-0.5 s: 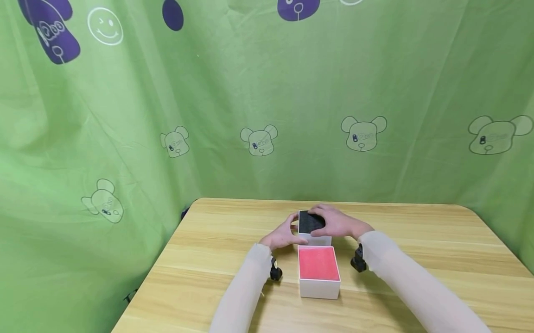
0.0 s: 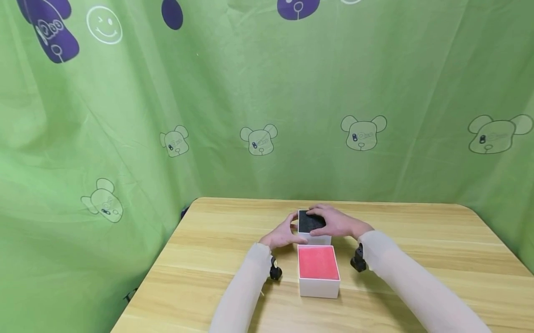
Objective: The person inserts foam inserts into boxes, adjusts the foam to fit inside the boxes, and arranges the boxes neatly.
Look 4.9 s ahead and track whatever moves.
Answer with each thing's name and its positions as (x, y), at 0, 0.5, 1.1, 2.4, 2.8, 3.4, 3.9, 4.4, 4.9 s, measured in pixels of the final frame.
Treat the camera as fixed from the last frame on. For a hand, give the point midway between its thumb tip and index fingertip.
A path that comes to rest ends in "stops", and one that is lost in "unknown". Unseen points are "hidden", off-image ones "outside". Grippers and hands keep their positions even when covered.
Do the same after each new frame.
right hand: (320, 222) (321, 223) (321, 224) (334, 224) (336, 223) (334, 225) (327, 225) stops

